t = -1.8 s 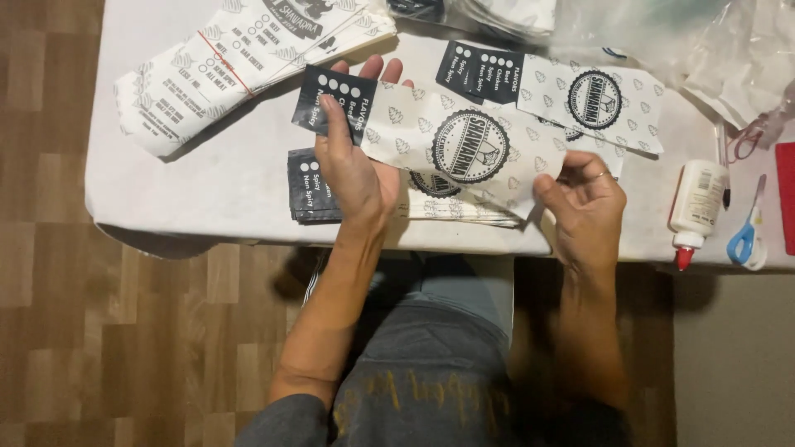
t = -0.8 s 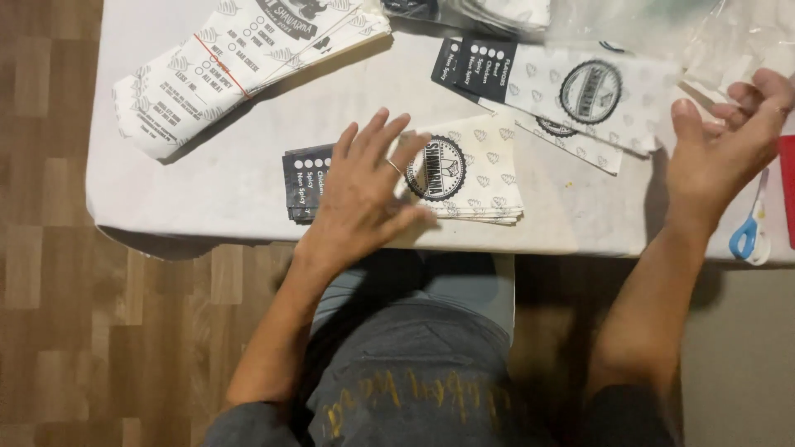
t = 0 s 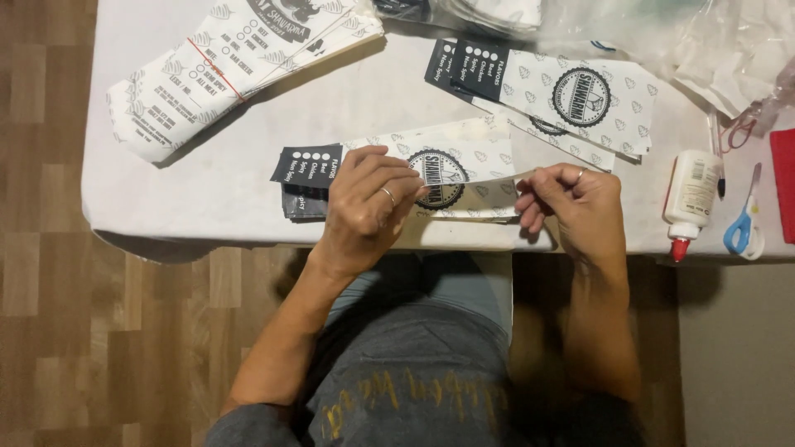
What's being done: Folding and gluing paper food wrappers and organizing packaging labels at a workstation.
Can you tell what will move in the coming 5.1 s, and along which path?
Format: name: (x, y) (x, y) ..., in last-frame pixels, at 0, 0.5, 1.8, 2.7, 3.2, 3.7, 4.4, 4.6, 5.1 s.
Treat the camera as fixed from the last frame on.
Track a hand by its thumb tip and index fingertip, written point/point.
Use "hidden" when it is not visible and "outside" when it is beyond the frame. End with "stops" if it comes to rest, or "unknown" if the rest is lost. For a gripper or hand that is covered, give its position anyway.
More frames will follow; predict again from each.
shawarma paper wrapper: (410, 156) (406, 161) (384, 126) (377, 141) (379, 139) (404, 108) (429, 137) (436, 136) (439, 130)
left hand: (429, 187)/(423, 190) (448, 182)/(451, 181) (472, 171)/(445, 140) (460, 176)/(456, 157) (465, 170)/(467, 159) (427, 139)/(429, 178) (381, 120)/(393, 184) (381, 123)/(397, 178) (391, 111)/(433, 95)
right hand: (536, 172)/(525, 190) (517, 191)/(523, 178) (508, 185)/(527, 167) (504, 174)/(524, 172) (496, 184)/(534, 140) (506, 183)/(561, 142) (501, 222)/(505, 158) (534, 198)/(521, 158) (522, 202)/(498, 140)

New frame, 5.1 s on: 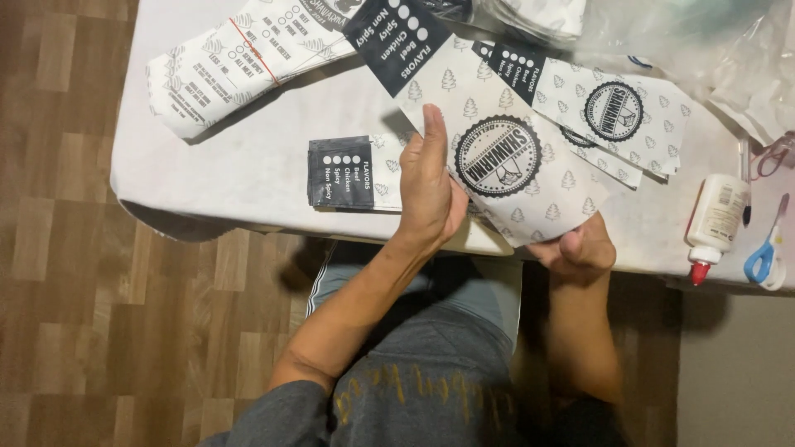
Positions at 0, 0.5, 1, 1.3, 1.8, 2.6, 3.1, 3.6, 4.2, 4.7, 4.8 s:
shawarma paper wrapper: (478, 128) (491, 131) (458, 123) (579, 98) (608, 87) stops
shawarma paper wrapper: (391, 174) (391, 174) (391, 174) (391, 174) (391, 174) (454, 175) (458, 170) (453, 175) (461, 172) stops
left hand: (428, 106)/(472, 94) (429, 115)/(494, 108) (401, 87)/(426, 59) (364, 95)/(350, 63) (453, 214)/(454, 193) (469, 213)/(467, 212) (496, 243)/(479, 165) (469, 226)/(480, 140) (469, 219)/(496, 136) stops
right hand: (552, 208)/(534, 144) (545, 230)/(521, 155) (548, 189)/(551, 180) (672, 140)/(702, 130) (619, 158)/(625, 135) (550, 185)/(561, 166) (528, 187)/(578, 155) (528, 195)/(553, 170) (550, 180)/(553, 184) (559, 174)/(548, 145) (542, 179)/(542, 135)

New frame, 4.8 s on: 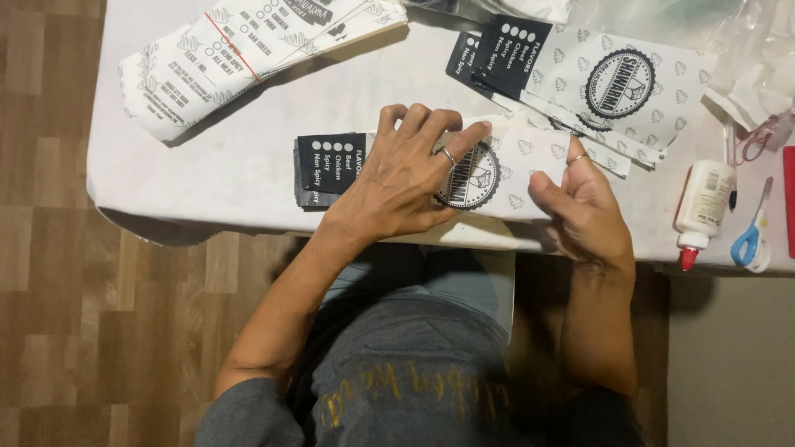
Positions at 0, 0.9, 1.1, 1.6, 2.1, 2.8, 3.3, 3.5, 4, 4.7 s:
shawarma paper wrapper: (447, 171) (589, 87) (579, 92) (572, 109) stops
shawarma paper wrapper: hidden (418, 147) (418, 147) (422, 161) (420, 148) (421, 170) (424, 157) (428, 158) (425, 158) (435, 166)
left hand: (455, 212)/(488, 129) (446, 155)/(427, 73) (442, 213)/(425, 88) (429, 216)/(442, 123) (422, 167)/(427, 170) (444, 193)/(442, 195) (440, 188)/(436, 193) (440, 176)/(442, 138) (438, 190)/(435, 131) (446, 188)/(449, 133)
right hand: (531, 170)/(529, 125) (609, 97)/(688, 38) (577, 115)/(609, 50) (560, 136)/(559, 140) (548, 155)/(541, 165) (521, 176)/(543, 157) (527, 161)/(534, 172) (527, 166)/(534, 175) (521, 155)/(533, 156) (518, 181)/(522, 173)

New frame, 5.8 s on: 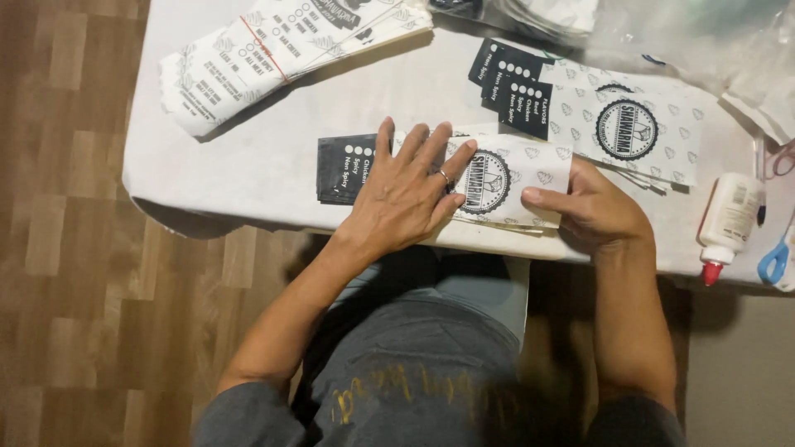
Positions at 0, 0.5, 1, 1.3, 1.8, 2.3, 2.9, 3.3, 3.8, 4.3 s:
stack of shawarma wrappers: (441, 189) (441, 189) (441, 189) (440, 191) (445, 198) (595, 140) (600, 114) (597, 134) (574, 135) (586, 147)
left hand: (463, 195)/(473, 145) (468, 199)/(472, 145) (478, 232)/(457, 133) (476, 230)/(429, 155) (468, 243)/(441, 167) (537, 194)/(567, 56) (532, 121)/(523, 48) (520, 128)/(528, 68) (489, 144)/(485, 86) (492, 133)/(495, 120)
right hand: (519, 197)/(506, 156) (544, 215)/(540, 172) (540, 202)/(560, 167) (539, 209)/(561, 158) (523, 219)/(553, 160) (650, 164)/(680, 144) (618, 150)/(645, 77) (636, 156)/(662, 97) (646, 183)/(688, 127) (633, 170)/(702, 145)

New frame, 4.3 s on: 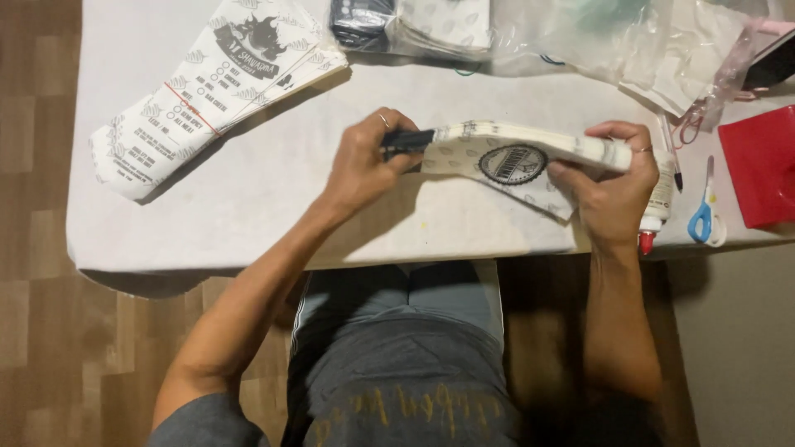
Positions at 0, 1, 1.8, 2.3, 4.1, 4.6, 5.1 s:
stack of shawarma wrappers: (499, 151) (444, 169) stops
thick bundle of shawarma wrappers: (445, 25) (445, 25) (445, 25) (445, 25) outside outside (537, 83)
clear plastic bag: (565, 35) outside outside outside outside outside outside
left hand: (414, 153)/(412, 141) outside outside outside (377, 2)/outside outside outside
right hand: (545, 166)/(594, 135) outside outside outside outside outside unknown

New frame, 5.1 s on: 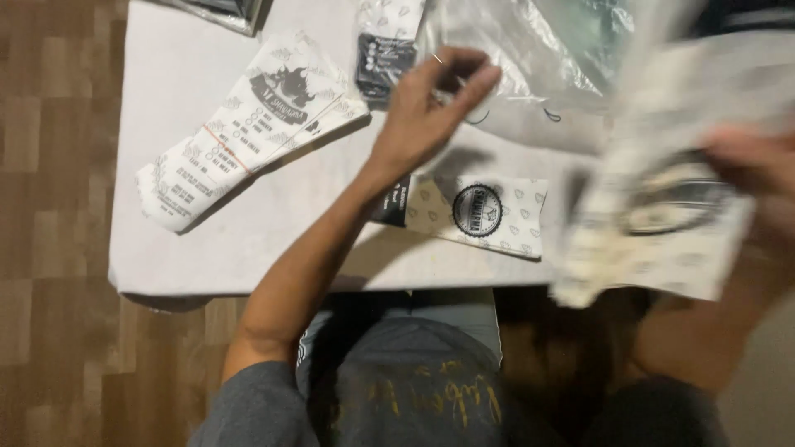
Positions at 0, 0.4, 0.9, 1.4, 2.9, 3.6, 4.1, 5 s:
stack of shawarma wrappers: (457, 209) (457, 209) (467, 235) (467, 239) (486, 256) stops
thick bundle of shawarma wrappers: (558, 119) (393, 198) (384, 212) (378, 206) (434, 237) (563, 135) (569, 138) (438, 253)
bundle of shawarma wrappers: hidden hidden hidden hidden (387, 197) (405, 239) (414, 241) (404, 260)
left hand: (485, 80)/(479, 63) (402, 222)/(380, 188) (384, 234)/(374, 195) (379, 233)/(368, 198) (379, 202)/(396, 215) (372, 193)/(368, 220) (378, 200)/(385, 218) (393, 192)/(410, 204)

